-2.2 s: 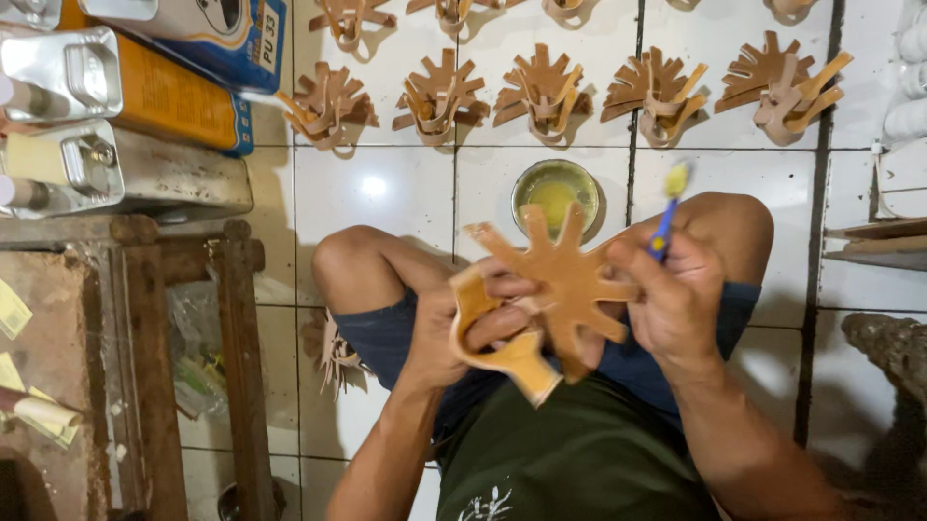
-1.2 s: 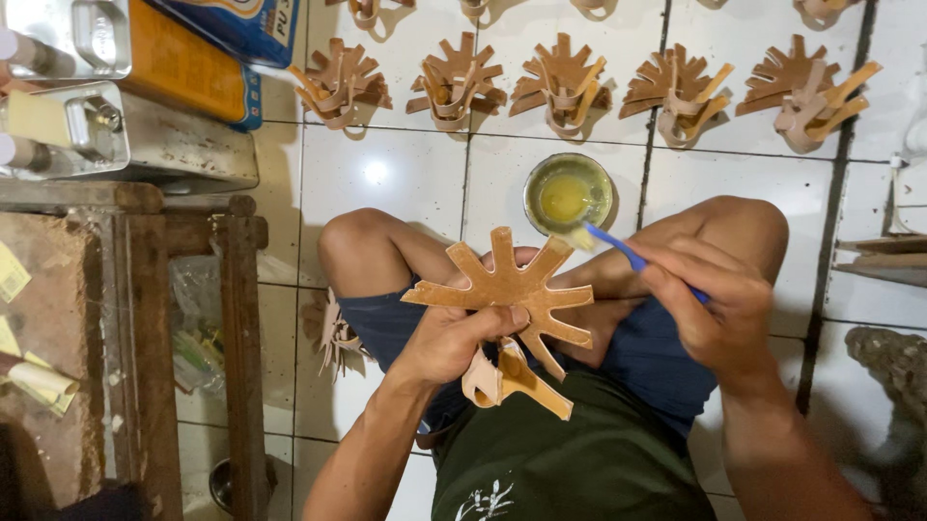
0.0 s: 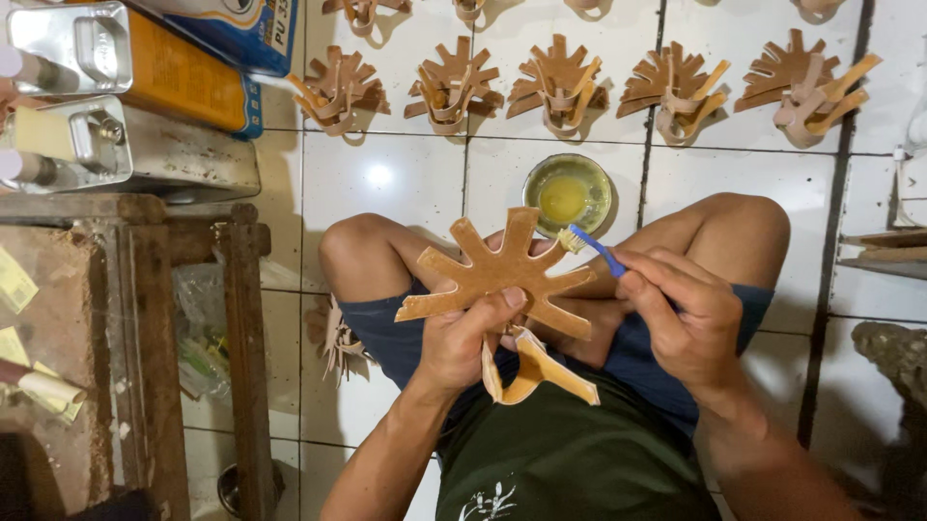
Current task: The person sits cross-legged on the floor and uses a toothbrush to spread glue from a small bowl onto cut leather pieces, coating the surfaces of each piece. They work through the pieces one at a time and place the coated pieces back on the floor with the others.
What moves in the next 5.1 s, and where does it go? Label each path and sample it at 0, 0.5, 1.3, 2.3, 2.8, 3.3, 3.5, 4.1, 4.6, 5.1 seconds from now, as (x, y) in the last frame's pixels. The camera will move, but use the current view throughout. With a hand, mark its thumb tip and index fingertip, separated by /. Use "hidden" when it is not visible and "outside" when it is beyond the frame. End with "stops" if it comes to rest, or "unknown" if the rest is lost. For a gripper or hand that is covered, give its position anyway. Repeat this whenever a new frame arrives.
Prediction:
blue toothbrush: (608, 259) (583, 207) (646, 233) (661, 236) (627, 262) (669, 202) (693, 223) (614, 249) (744, 208) (627, 285)
tan fan-shaped leather piece: (501, 292) (484, 287) (495, 256) (483, 252) (477, 249) (462, 236) (470, 250) (444, 258) (451, 235) (591, 208)
left hand: (512, 294)/(521, 232) (489, 300)/(491, 301) (511, 260)/(516, 208) (506, 249)/(531, 244) (505, 244)/(529, 240) (496, 246)/(528, 231) (528, 263)/(507, 215) (531, 248)/(477, 184) (519, 241)/(509, 229) (622, 196)/(652, 203)
right hand: (623, 271)/(614, 250) (586, 210)/(583, 200) (663, 258)/(660, 232) (678, 263)/(673, 242) (636, 266)/(630, 243) (689, 230)/(680, 206) (706, 251)/(698, 226) (634, 262)/(628, 237) (706, 236)/(704, 216) (633, 284)/(634, 258)

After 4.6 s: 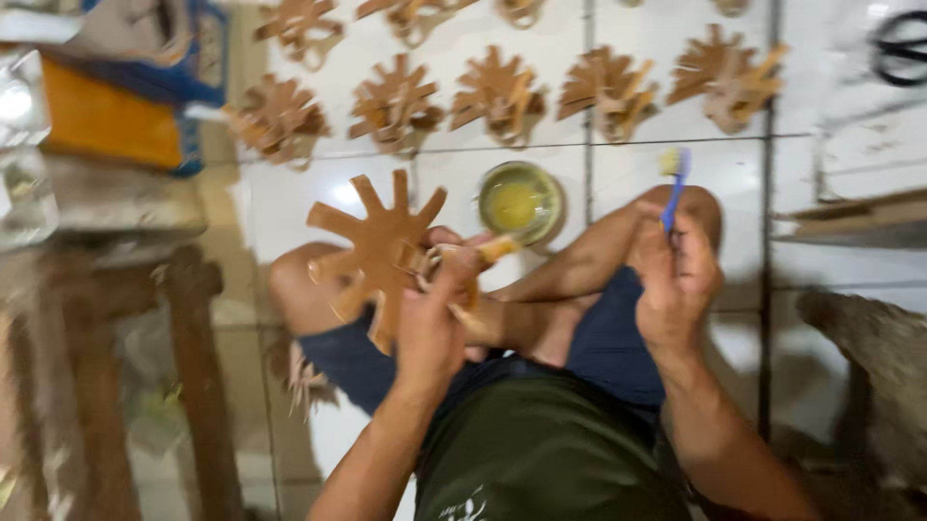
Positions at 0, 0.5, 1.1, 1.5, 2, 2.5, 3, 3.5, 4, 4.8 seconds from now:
blue toothbrush: (672, 203) (576, 287) outside outside (711, 89) (565, 167) (591, 195) (486, 260) (538, 270) (616, 229)
tan fan-shaped leather piece: (403, 255) (548, 209) outside outside outside stops
tan fan-shaped leather piece: (309, 379) (309, 379) (309, 379) (309, 379) (309, 379) (309, 379) (288, 379) (389, 305) (464, 333) (517, 294)
left hand: (463, 256)/(453, 245) (558, 201)/(590, 205) (559, 302)/(566, 286) (564, 290)/(572, 272) (342, 289)/(333, 272) (243, 374)/(233, 360) (271, 368)/(268, 359) (360, 314)/(333, 282) (467, 327)/(468, 295) (449, 309)/(448, 280)
right hand: (642, 233)/(638, 214) (582, 285)/(579, 260) outside outside (687, 82)/(675, 75) (536, 175)/(552, 140) (554, 200)/(553, 175) (445, 287)/(448, 295) (501, 288)/(496, 277) (551, 266)/(548, 249)

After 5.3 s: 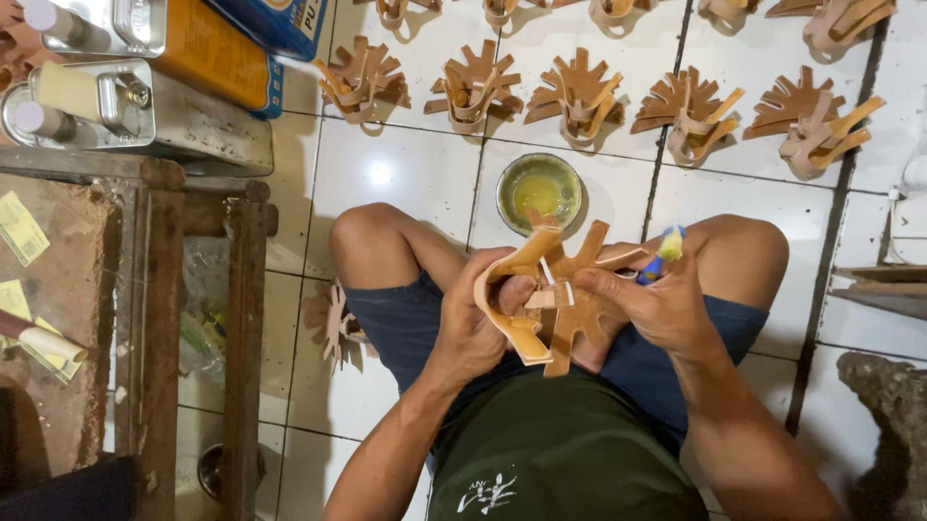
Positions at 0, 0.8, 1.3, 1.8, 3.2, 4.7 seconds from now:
blue toothbrush: (659, 260) (642, 246) (561, 208) (595, 201) (708, 188) (661, 246)
tan fan-shaped leather piece: (552, 295) (525, 336) (463, 327) (449, 302) (511, 285) (520, 311)
left hand: (528, 283)/(527, 258) (532, 290)/(544, 271) (459, 275)/(462, 266) (428, 269)/(436, 250) (507, 278)/(500, 253) (508, 304)/(521, 275)
right hand: (585, 278)/(588, 260) (582, 266)/(570, 265) (553, 213)/(554, 197) (622, 215)/(621, 213) (718, 214)/(713, 195) (682, 264)/(673, 238)

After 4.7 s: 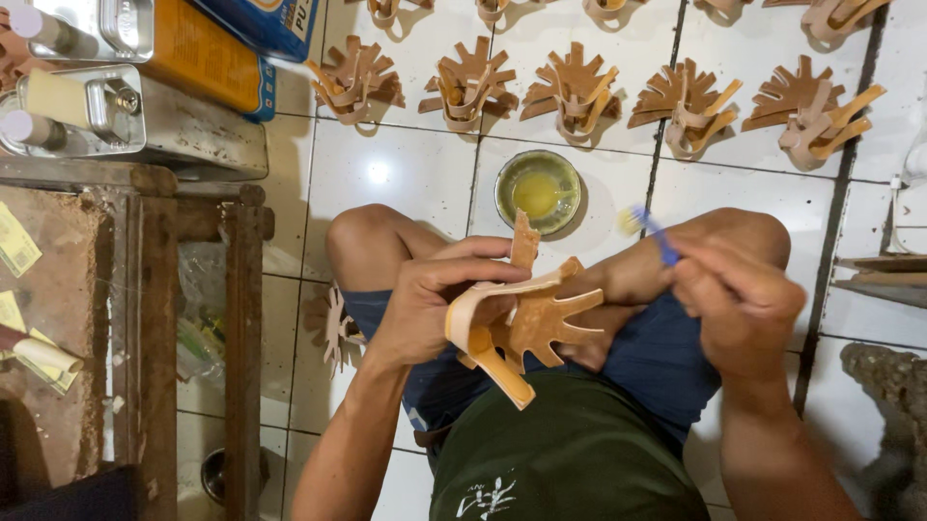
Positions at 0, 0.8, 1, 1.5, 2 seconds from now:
blue toothbrush: (660, 243) (607, 249) (685, 195) (620, 252) (741, 209)
left hand: (507, 306)/(519, 276) (515, 327)/(541, 295) (515, 319)/(525, 285) (522, 319)/(538, 291) (501, 313)/(516, 291)
right hand: (683, 261)/(673, 234) (634, 256)/(620, 235) (697, 224)/(689, 205) (645, 264)/(632, 239) (758, 231)/(733, 205)

